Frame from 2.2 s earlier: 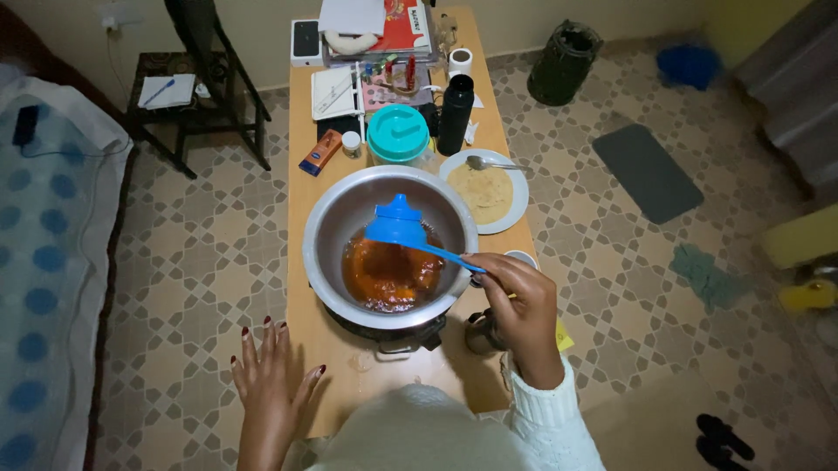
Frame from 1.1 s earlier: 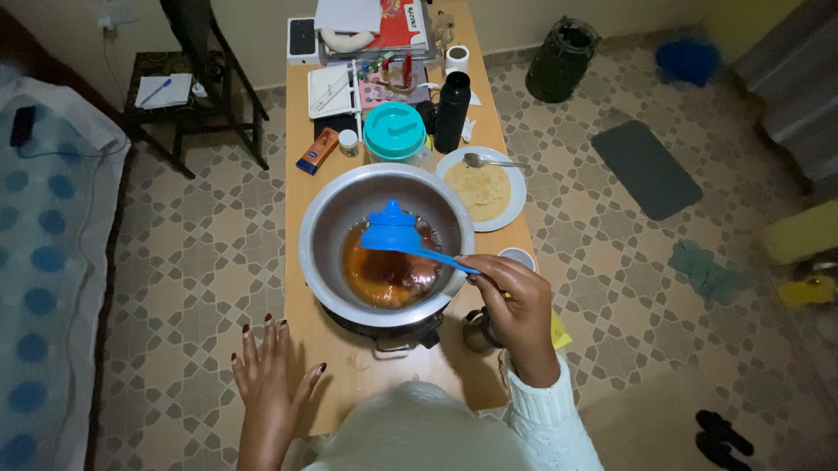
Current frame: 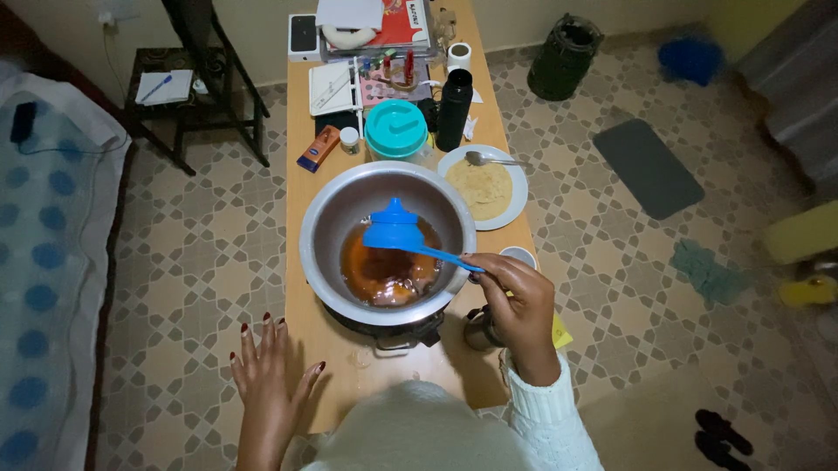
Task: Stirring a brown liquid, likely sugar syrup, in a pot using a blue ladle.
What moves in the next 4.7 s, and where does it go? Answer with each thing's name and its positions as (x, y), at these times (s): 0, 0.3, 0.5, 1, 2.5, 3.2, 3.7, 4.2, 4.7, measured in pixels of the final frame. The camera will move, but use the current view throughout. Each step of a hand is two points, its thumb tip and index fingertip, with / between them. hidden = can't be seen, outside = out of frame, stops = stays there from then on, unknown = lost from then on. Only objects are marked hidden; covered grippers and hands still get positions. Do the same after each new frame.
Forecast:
blue plastic ladle: (399, 232) (399, 234) (406, 229) (405, 236) (408, 264) (412, 220) (366, 265) (391, 218) (418, 248)
left hand: (322, 365)/(278, 325) (322, 366)/(279, 326) (302, 354)/(273, 325) (290, 362)/(276, 336) (301, 360)/(288, 335) (300, 363)/(289, 337) (299, 365)/(287, 338) (300, 364)/(289, 338) (306, 361)/(296, 335)
right hand: (483, 275)/(469, 257) (481, 275)/(469, 257) (474, 268)/(464, 251) (412, 260)/(410, 251) (398, 292)/(385, 267) (414, 246)/(404, 231) (395, 284)/(384, 272) (428, 243)/(412, 225) (427, 266)/(419, 252)

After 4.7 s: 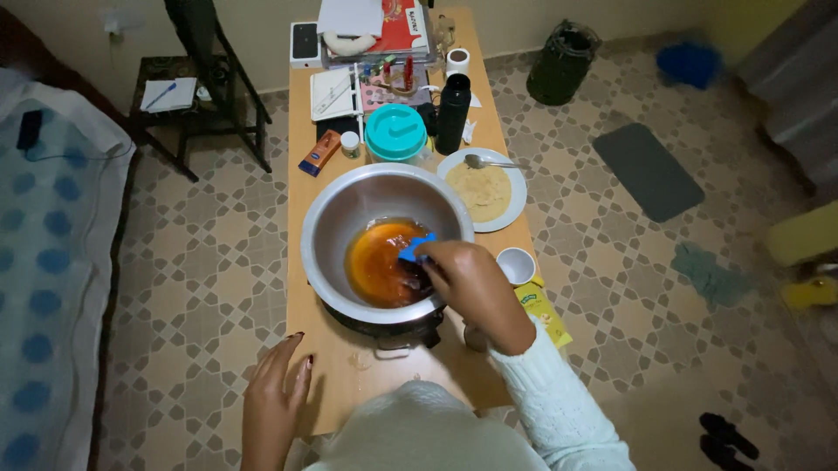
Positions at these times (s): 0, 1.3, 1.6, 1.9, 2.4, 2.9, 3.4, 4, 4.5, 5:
blue plastic ladle: (418, 250) (406, 246) (411, 247) (407, 234) (424, 247) (392, 250) (400, 230) (408, 237) (402, 222) (392, 281)
left hand: (307, 363)/(297, 337) (323, 372)/(311, 347) (330, 383)/(317, 358) (328, 378)/(317, 352) (308, 374)/(301, 346) (297, 359)/(291, 336) (296, 360)/(290, 332) (302, 360)/(295, 330) stops
right hand: (427, 267)/(419, 253) (482, 255)/(474, 239) (492, 256)/(484, 240) (496, 264)/(485, 252) (458, 266)/(453, 250) (412, 263)/(413, 248) (500, 260)/(497, 250) (511, 260)/(504, 243) (436, 254)/(422, 232) (423, 283)/(409, 270)

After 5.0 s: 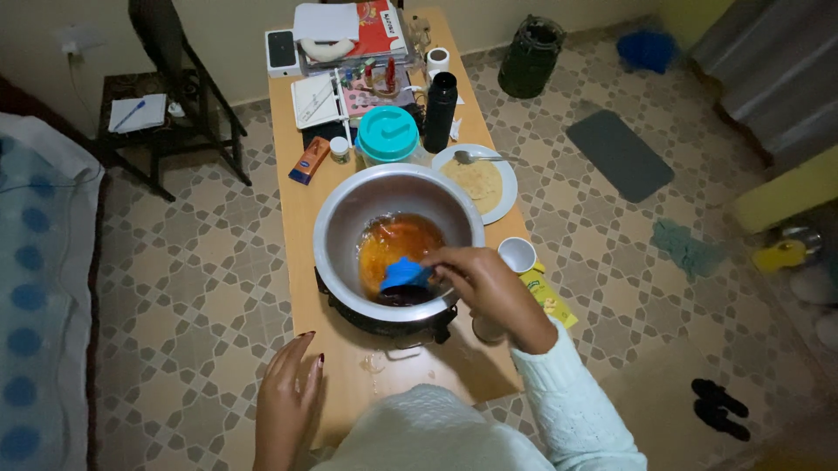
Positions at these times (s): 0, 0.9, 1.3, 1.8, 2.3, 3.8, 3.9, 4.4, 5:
blue plastic ladle: (406, 275) (411, 220) (417, 264) (384, 244) (410, 229) (417, 230) (404, 223) (425, 257) (400, 224)
right hand: (436, 274)/(422, 262) (445, 239)/(433, 233) (436, 266)/(429, 255) (425, 237)/(414, 216) (438, 251)/(423, 237) (451, 253)/(446, 240) (437, 248)/(432, 236) (444, 275)/(440, 266) (441, 237)/(436, 225)

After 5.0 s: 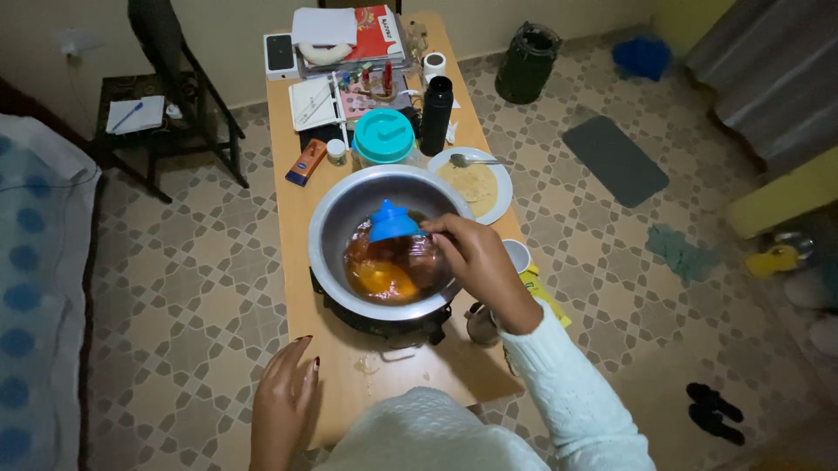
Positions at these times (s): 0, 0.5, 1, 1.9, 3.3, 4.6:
blue plastic ladle: (393, 225) (391, 255) (406, 235) (419, 225) (385, 228) (405, 226)
left hand: (313, 366)/(305, 339) (313, 366)/(305, 338) (315, 364)/(308, 340) (301, 361)/(280, 336) (337, 358)/(298, 318) (334, 362)/(306, 325)
right hand: (434, 238)/(429, 226) (418, 270)/(411, 262) (495, 257)/(483, 251) (463, 255)/(458, 243) (407, 246)/(407, 238) (436, 247)/(420, 240)

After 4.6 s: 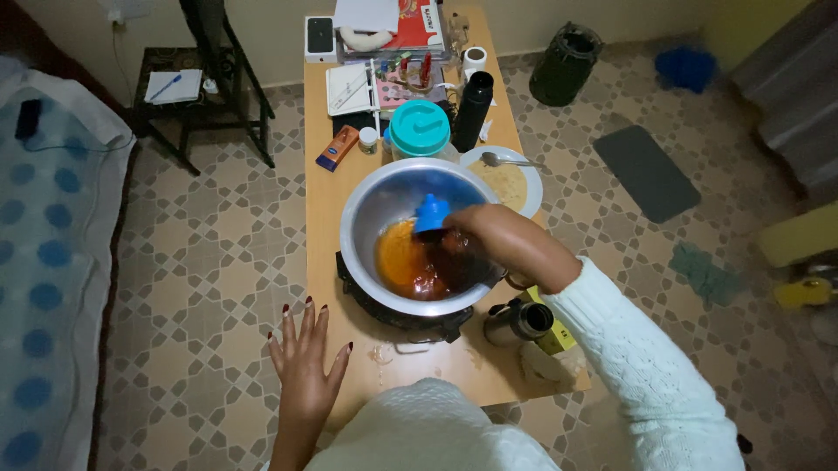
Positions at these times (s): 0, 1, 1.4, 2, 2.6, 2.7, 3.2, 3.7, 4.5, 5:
blue plastic ladle: (432, 218) (415, 239) (424, 243) (446, 233) (410, 249) (404, 264) (425, 237) (438, 239) (440, 237) (450, 247)
right hand: (462, 243)/(446, 235) (485, 256)/(468, 238) (498, 276)/(479, 262) (489, 270)/(480, 248) (442, 256)/(427, 239) (457, 251)/(443, 234) (515, 261)/(503, 250) (502, 283)/(505, 274) (515, 285)/(514, 285) (508, 266)/(504, 257)

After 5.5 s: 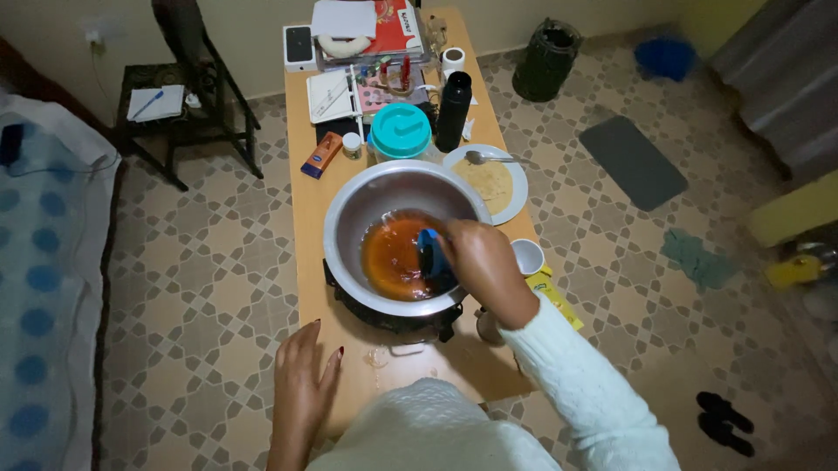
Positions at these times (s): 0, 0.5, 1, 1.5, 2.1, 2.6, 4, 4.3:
blue plastic ladle: (428, 251) (394, 248) (390, 223) (428, 232) (391, 229) (416, 239) (394, 251) (413, 278)
right hand: (439, 238)/(446, 237) (411, 255)/(405, 248) (437, 241)/(411, 236) (449, 253)/(444, 251) (430, 238)/(415, 224) (441, 256)/(428, 246) (430, 275)/(413, 263) (447, 284)/(435, 273)

